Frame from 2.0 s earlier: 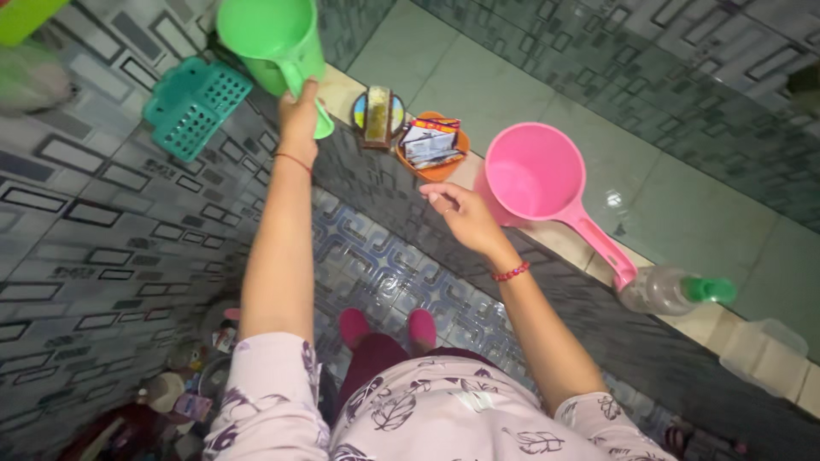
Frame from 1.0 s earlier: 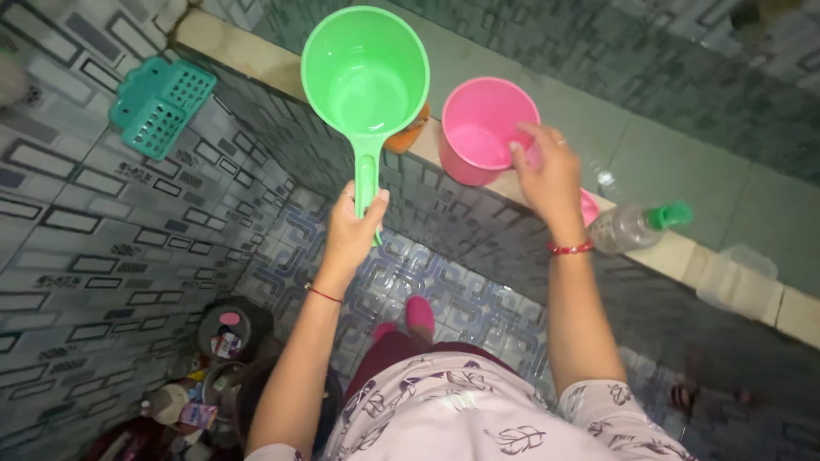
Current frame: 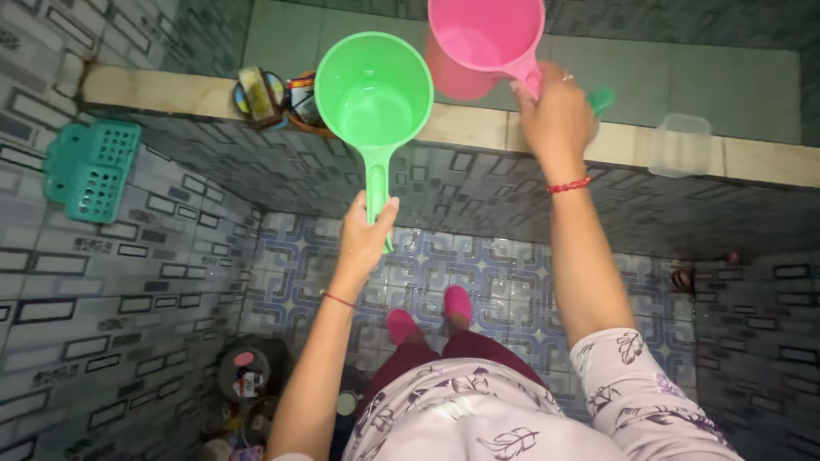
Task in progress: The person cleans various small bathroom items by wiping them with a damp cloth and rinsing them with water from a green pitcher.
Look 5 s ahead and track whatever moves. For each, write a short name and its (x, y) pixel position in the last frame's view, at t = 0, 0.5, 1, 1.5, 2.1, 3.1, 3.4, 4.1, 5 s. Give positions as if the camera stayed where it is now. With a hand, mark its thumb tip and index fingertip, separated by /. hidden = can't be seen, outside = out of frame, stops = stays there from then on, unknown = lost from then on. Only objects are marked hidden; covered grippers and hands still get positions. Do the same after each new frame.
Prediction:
green plastic water dipper: (374, 100) (425, 104) (442, 98) (443, 90) (442, 88) (434, 81) (408, 86) (396, 97) (421, 83)
pink plastic water dipper: (484, 38) (610, 44) (660, 66) (682, 99) (716, 161) (736, 155) stops
left hand: (395, 202)/(389, 208) (444, 186)/(437, 194) (458, 183)/(452, 186) (458, 177)/(451, 184) (462, 174)/(456, 182) (466, 159)/(463, 167) (454, 153)/(448, 168) (426, 165)/(441, 170) (245, 165)/(259, 163)
right hand: (516, 86)/(535, 69) (671, 86)/(705, 64) (717, 122)/(752, 111) (745, 162)/(777, 158) (759, 211)/(794, 214) (661, 111)/(684, 92) (546, 106)/(548, 90) (418, 129)/(417, 112) (223, 126)/(225, 116)

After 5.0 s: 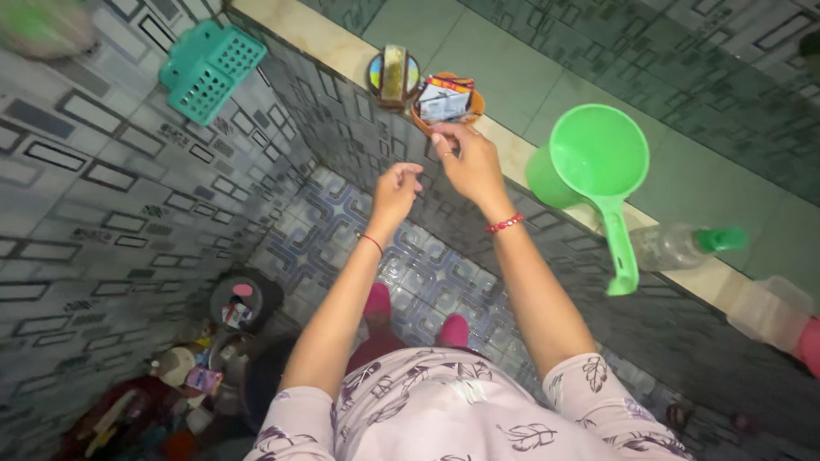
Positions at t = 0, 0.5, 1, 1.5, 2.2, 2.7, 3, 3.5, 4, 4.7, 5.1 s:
green plastic water dipper: (591, 164) (591, 164) (591, 164) (591, 164) (591, 164) (591, 164) (591, 164) (591, 164) (591, 164) (617, 160) (624, 146)
round jar with blue and yellow label: (393, 76) (393, 76) (408, 84) (413, 84) (392, 109) (429, 159) (456, 180) (521, 227) (528, 253) (518, 236) (537, 211)
brown scrub brush: (393, 76) (393, 76) (412, 81) (427, 89) (510, 126) (531, 153) (528, 158) (526, 147) stops
left hand: (412, 168)/(421, 170) (382, 121)/(389, 126) (391, 85)/(409, 105) (411, 98)/(414, 111) (376, 122)/(373, 121) (410, 168)/(408, 166) (436, 187)/(433, 184) (495, 224)/(495, 208) (501, 235)/(501, 228) (517, 230)/(510, 224) (538, 204)/(523, 202)
right hand: (437, 139)/(440, 130) (389, 106)/(421, 68) (397, 101)/(428, 58) (415, 105)/(449, 68) (494, 138)/(534, 123) (518, 166)/(556, 149) (516, 172)/(560, 153) (542, 209)/(525, 208) (549, 241)/(533, 234) (647, 203)/(658, 205) (633, 193)/(618, 203)

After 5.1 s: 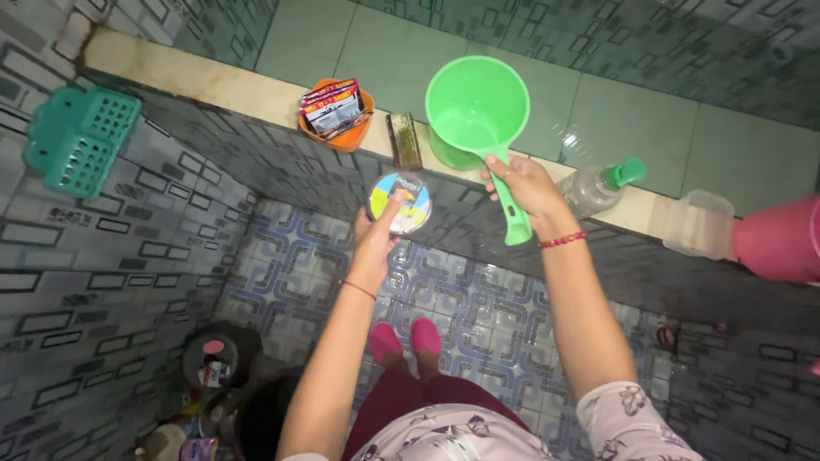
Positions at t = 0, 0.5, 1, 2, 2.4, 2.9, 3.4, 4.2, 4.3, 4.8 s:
green plastic water dipper: (477, 115) (493, 74) (483, 84) (454, 44) (329, 98) (230, 192) (235, 201) (230, 202) stops
round jar with blue and yellow label: (400, 204) (418, 160) (411, 157) (368, 182) (292, 206) (236, 242) (227, 236) (223, 240) stops
left hand: (399, 197)/(394, 197) (417, 151)/(402, 154) (410, 148)/(392, 150) (371, 173)/(350, 174) (290, 198)/(267, 201) (217, 234)/(228, 231) (203, 242)/(223, 234) (203, 242)/(221, 237) (199, 237)/(214, 234) (213, 237)/(219, 236)
right hand: (491, 160)/(485, 172) (488, 108)/(497, 114) (490, 122)/(492, 118) (477, 94)/(480, 103) (380, 165)/(378, 169) (271, 250)/(270, 246) (267, 258)/(268, 247) (262, 257)/(259, 245) stops

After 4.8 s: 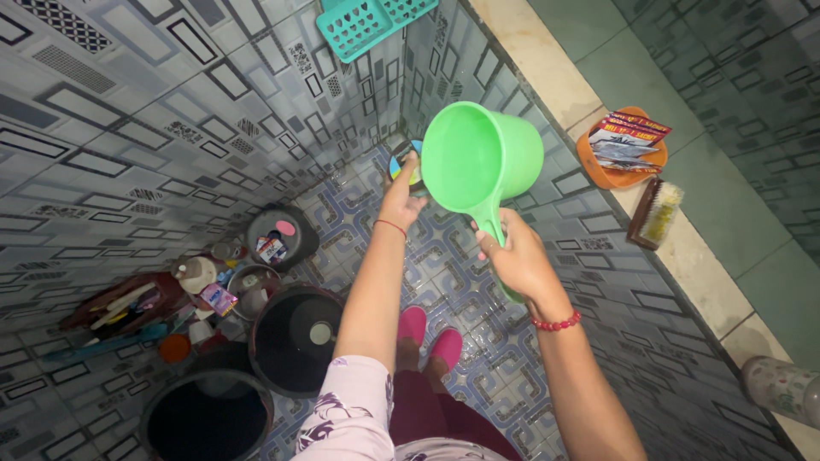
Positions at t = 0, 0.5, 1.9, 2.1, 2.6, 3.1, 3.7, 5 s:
green plastic water dipper: (480, 160) (481, 157) (489, 158) (485, 159) (486, 159) (487, 156) (473, 153) (464, 159)
left hand: (413, 157)/(409, 155) (401, 155)/(403, 162) (401, 158)/(404, 156) (393, 160)/(405, 163) (409, 160)/(408, 162) (398, 161)/(418, 161) (397, 159)/(413, 162) (410, 165)/(397, 168)
right hand: (478, 234)/(478, 218) (478, 231)/(481, 220) (485, 237)/(487, 225) (483, 237)/(490, 220) (484, 236)/(490, 222) (485, 234)/(491, 216) (466, 232)/(477, 211) (461, 239)/(469, 220)

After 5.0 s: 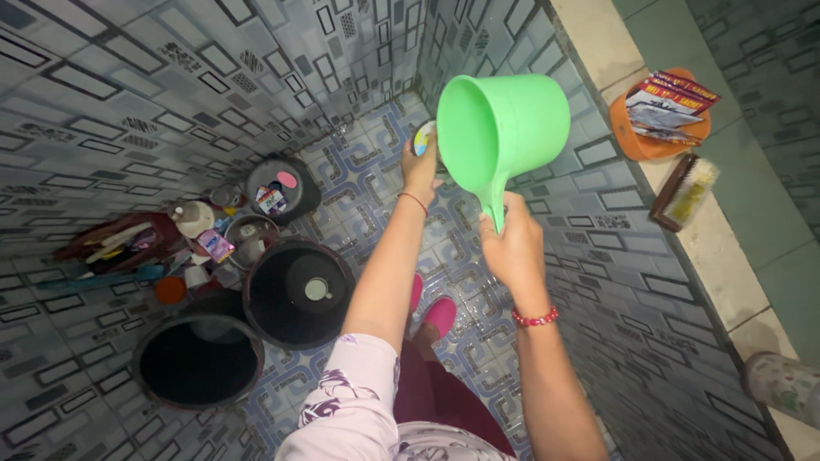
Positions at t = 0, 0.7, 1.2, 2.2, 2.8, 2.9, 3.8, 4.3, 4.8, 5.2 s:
green plastic water dipper: (500, 131) (502, 130) (495, 128) (490, 127) (511, 122) (523, 125) (707, 211) (762, 263) (751, 257) (740, 264)
round jar with blue and yellow label: (425, 140) (430, 138) (428, 147) (427, 155) (440, 156) (444, 156) (563, 200) (602, 225) (631, 237) (638, 221)
left hand: (433, 133)/(417, 135) (423, 128)/(430, 138) (442, 162)/(426, 135) (441, 157)/(409, 151) (448, 155)/(417, 152) (450, 151)/(426, 153) (562, 187)/(543, 181) (608, 214)/(578, 201) (637, 225)/(606, 213) (642, 206)/(616, 198)
right hand: (484, 216)/(496, 197) (483, 217)/(494, 196) (481, 217)/(491, 195) (483, 221)/(490, 200) (496, 224)/(505, 204) (501, 224)/(514, 205) (654, 291)/(666, 269) (719, 324)/(710, 315) (738, 320)/(727, 300) (718, 290)/(772, 274)

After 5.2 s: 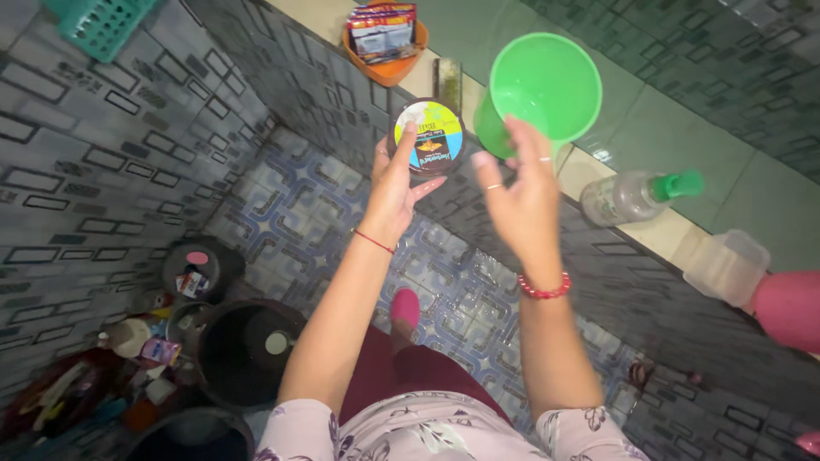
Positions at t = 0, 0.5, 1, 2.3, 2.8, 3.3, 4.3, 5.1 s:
round jar with blue and yellow label: (427, 137) (363, 124) (301, 80) outside outside outside (89, 60) (81, 85)
left hand: (409, 126)/(407, 128) (336, 108)/(350, 113) (257, 71)/(274, 81) outside outside outside (80, 72)/(80, 83) (64, 98)/(63, 110)
right hand: (487, 157)/(516, 119) (358, 169)/(401, 98) (289, 125)/(333, 55) outside outside outside outside outside

